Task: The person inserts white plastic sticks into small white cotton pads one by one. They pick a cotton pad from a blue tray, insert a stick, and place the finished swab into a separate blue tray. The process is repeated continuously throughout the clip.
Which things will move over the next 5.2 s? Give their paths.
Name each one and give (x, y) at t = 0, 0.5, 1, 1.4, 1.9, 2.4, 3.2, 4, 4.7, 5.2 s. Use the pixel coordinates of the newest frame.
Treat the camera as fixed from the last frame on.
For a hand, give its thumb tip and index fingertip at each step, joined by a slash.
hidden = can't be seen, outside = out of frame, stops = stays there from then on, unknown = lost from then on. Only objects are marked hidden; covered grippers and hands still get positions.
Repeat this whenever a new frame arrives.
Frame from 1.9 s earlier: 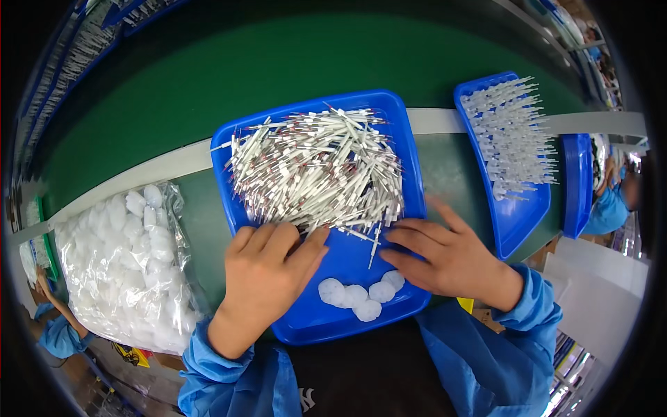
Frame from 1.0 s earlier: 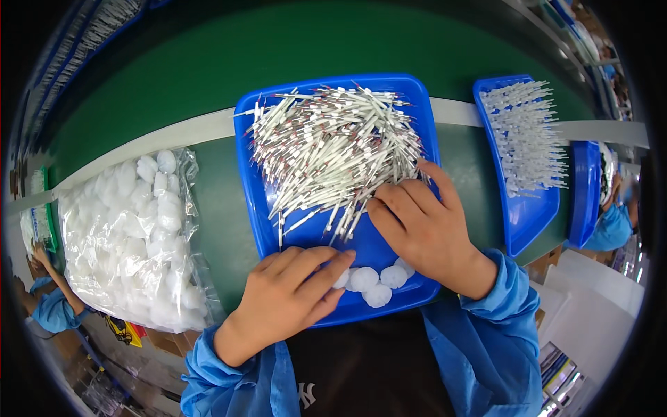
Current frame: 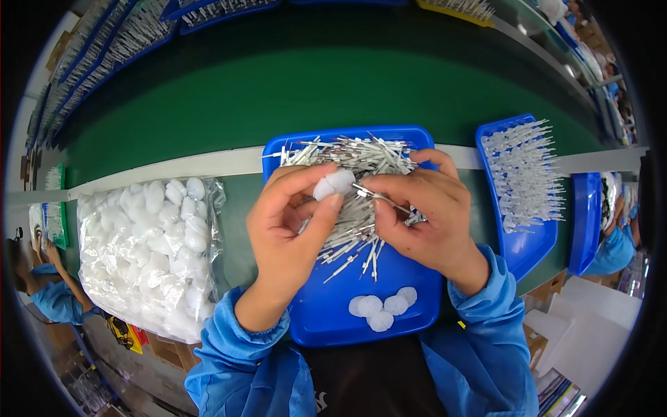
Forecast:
white round slotted pad: (333, 186) (332, 186) (344, 202) (348, 201) (360, 207) (371, 216) (370, 230) (334, 211) (331, 206) (343, 212)
thin white stick: (384, 199) (362, 193) (361, 191) hidden hidden hidden hidden (350, 248) (355, 230) hidden
thin white stick: hidden hidden hidden hidden hidden hidden hidden (384, 248) (362, 214) (359, 204)
left hand: (336, 203)/(329, 164) (329, 197)/(337, 166) (341, 216)/(344, 176) (360, 226)/(345, 177) (355, 222)/(363, 187) (356, 228)/(373, 198) (364, 246)/(382, 218) (332, 222)/(336, 190) (330, 222)/(334, 190) (332, 221)/(341, 193)
right hand: (378, 200)/(366, 186) (361, 204)/(357, 189) (364, 197)/(366, 194) (366, 205)/(364, 178) (375, 212)/(372, 188) (381, 226)/(382, 201) (390, 250)/(391, 213) (385, 248)/(387, 244) (360, 225)/(361, 211) (359, 212)/(368, 203)

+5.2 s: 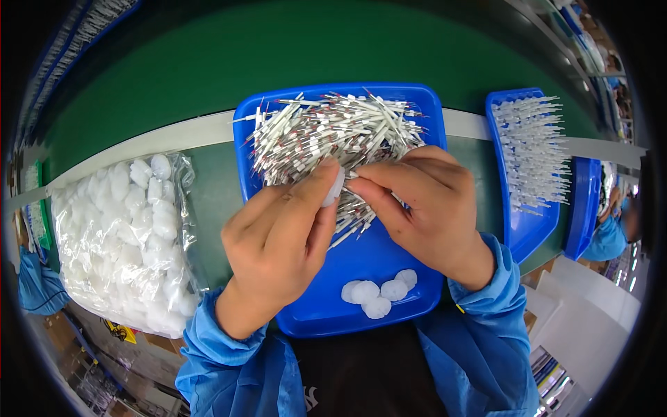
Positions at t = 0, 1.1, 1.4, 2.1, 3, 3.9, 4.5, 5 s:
white round slotted pad: (335, 187) (356, 204) (298, 182) (330, 194) (335, 185) (344, 201) (359, 207) (323, 214)
thin white stick: hidden hidden hidden (342, 244) (347, 221) hidden hidden (317, 269)
thin white stick: (354, 176) hidden hidden (360, 240) hidden hidden hidden (334, 264)
thin white stick: hidden hidden hidden (360, 204) (355, 180) hidden hidden (346, 261)
left hand: (321, 197)/(332, 164) (340, 223)/(356, 183) (314, 219)/(309, 168) (330, 207)/(333, 167) (319, 199)/(334, 165) (337, 220)/(340, 187) (350, 234)/(353, 195) (326, 222)/(332, 181)
right hand: (354, 186)/(366, 176) (368, 204)/(364, 183) (372, 251)/(368, 246) (371, 213)/(373, 199) (349, 191)/(361, 183) (360, 215)/(354, 171) (369, 223)/(373, 183) (387, 111)/(392, 103)

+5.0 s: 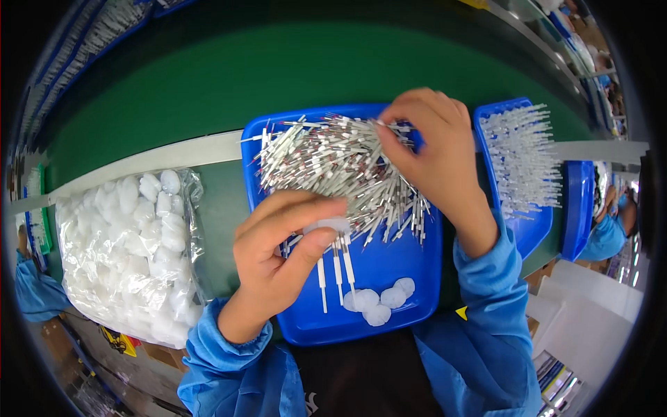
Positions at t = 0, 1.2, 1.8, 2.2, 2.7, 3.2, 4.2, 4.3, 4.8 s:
white round slotted pad: (327, 226) (333, 200) (340, 207) (349, 221) (358, 225) (353, 276) (325, 213) stops
thin white stick: (322, 276) hidden hidden hidden hidden hidden (332, 259) (333, 256) (337, 249)
thin white stick: (338, 271) hidden hidden hidden hidden hidden (340, 257) (340, 254) (343, 246)
thin white stick: (348, 268) hidden hidden hidden hidden hidden (345, 253) (345, 248) hidden
thin white stick: (384, 124) (354, 198) (361, 199) hidden hidden hidden (360, 248) (362, 238) (364, 242)
thin white stick: hidden hidden hidden hidden hidden hidden (368, 221) (367, 218) (351, 215)
left hand: (329, 233)/(335, 196) (325, 217)/(332, 182) (348, 230)/(332, 184) (348, 240)/(349, 205) (353, 241)/(353, 212) (358, 303)/(378, 278) (312, 234)/(316, 199) (310, 233)/(312, 198) (315, 234)/(322, 203)
right hand: (383, 131)/(388, 124) (354, 210)/(367, 200) (362, 215)/(363, 195) (365, 235)/(359, 195) (372, 240)/(370, 201) (406, 227)/(409, 220) (371, 229)/(367, 212) (371, 226)/(368, 208) (353, 227)/(359, 210)

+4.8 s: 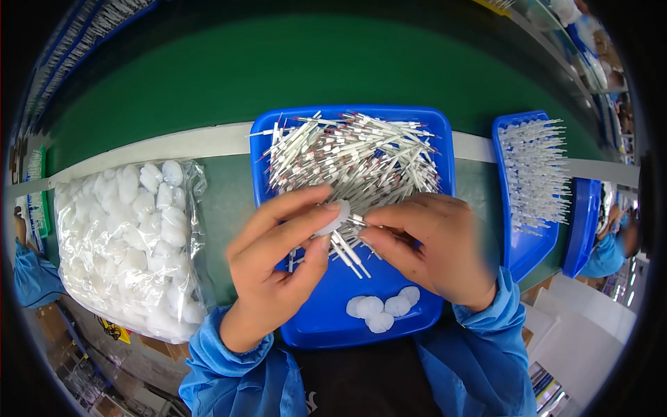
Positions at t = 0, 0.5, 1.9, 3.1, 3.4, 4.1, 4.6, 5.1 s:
white round slotted pad: (332, 218) (337, 223) (352, 245) (352, 279) (353, 276) (344, 281) (544, 246) (546, 222)
thin white stick: (345, 256) (361, 265) hidden hidden hidden hidden hidden hidden
thin white stick: (351, 253) (367, 259) hidden hidden hidden hidden hidden hidden
left hand: (322, 239)/(333, 207) (328, 243)/(336, 209) (344, 261)/(354, 216) (333, 294)/(342, 276) (335, 285)/(338, 276) (320, 282)/(328, 272) (317, 281)/(327, 272) (347, 319)/(365, 303)
right hand: (363, 234)/(371, 217) (374, 236)/(376, 216) (371, 253)/(375, 223) (380, 285)/(376, 277) (375, 278)/(372, 273) (366, 284)/(365, 281) (540, 257)/(544, 251) (544, 239)/(550, 236)

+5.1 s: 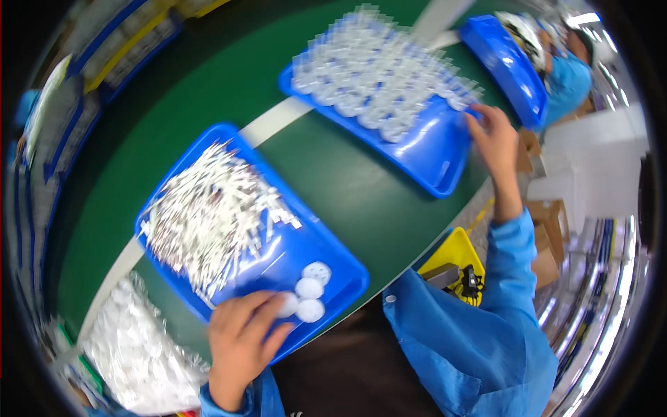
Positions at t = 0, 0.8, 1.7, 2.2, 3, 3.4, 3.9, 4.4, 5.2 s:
white round slotted pad: (286, 304) (207, 289) (157, 230) (164, 229) (174, 231) (171, 235) (181, 236) (192, 234) (151, 242)
thin white stick: hidden (229, 189) (183, 218) (187, 217) (180, 219) (183, 218) hidden hidden (182, 264)
left hand: (285, 324)/(283, 304) (205, 290)/(206, 269) (172, 236)/(150, 219) (177, 234)/(157, 215) (193, 242)/(164, 218) (191, 244)/(160, 220) (200, 248)/(170, 225) (207, 250)/(180, 221) (164, 250)/(145, 233)
right hand: (469, 118)/(475, 110) (225, 201)/(221, 196) (196, 226)/(181, 215) (194, 228)/(186, 214) (198, 221)/(180, 210) (198, 227)/(183, 212) (200, 236)/(176, 211) (204, 233)/(193, 216) (257, 266)/(254, 264)

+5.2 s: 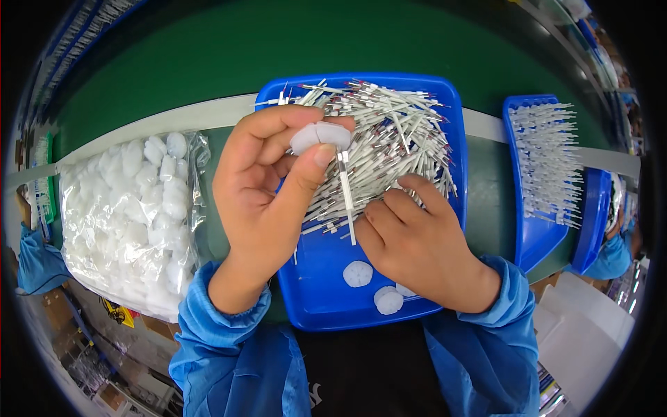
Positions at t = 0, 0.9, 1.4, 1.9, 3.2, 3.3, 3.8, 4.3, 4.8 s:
white round slotted pad: (321, 138) (346, 157) (352, 164) (358, 178) (290, 165) (293, 157) (301, 141) (319, 143) (327, 145)
thin white stick: (346, 195) (381, 187) (379, 192) hidden hidden (314, 218) (323, 194) (334, 197) (349, 191)
thin white stick: hidden (392, 175) (380, 166) (377, 168) (327, 214) (322, 219) (337, 186) (350, 189) (366, 175)
left hand: (325, 159)/(312, 118) (344, 174)/(346, 128) (345, 176)/(359, 143) (352, 191)/(356, 156) (295, 193)/(310, 137) (276, 170)/(296, 127) (307, 150)/(306, 109) (320, 159)/(324, 121) (324, 167)/(330, 124)
right hand: (376, 234)/(378, 231) (397, 188)/(394, 169) (383, 181)/(390, 173) (378, 182)/(391, 168) (402, 223)/(400, 214) (381, 229)/(376, 223) (373, 222)/(373, 221) (386, 218)/(386, 217) (378, 175)/(376, 158)

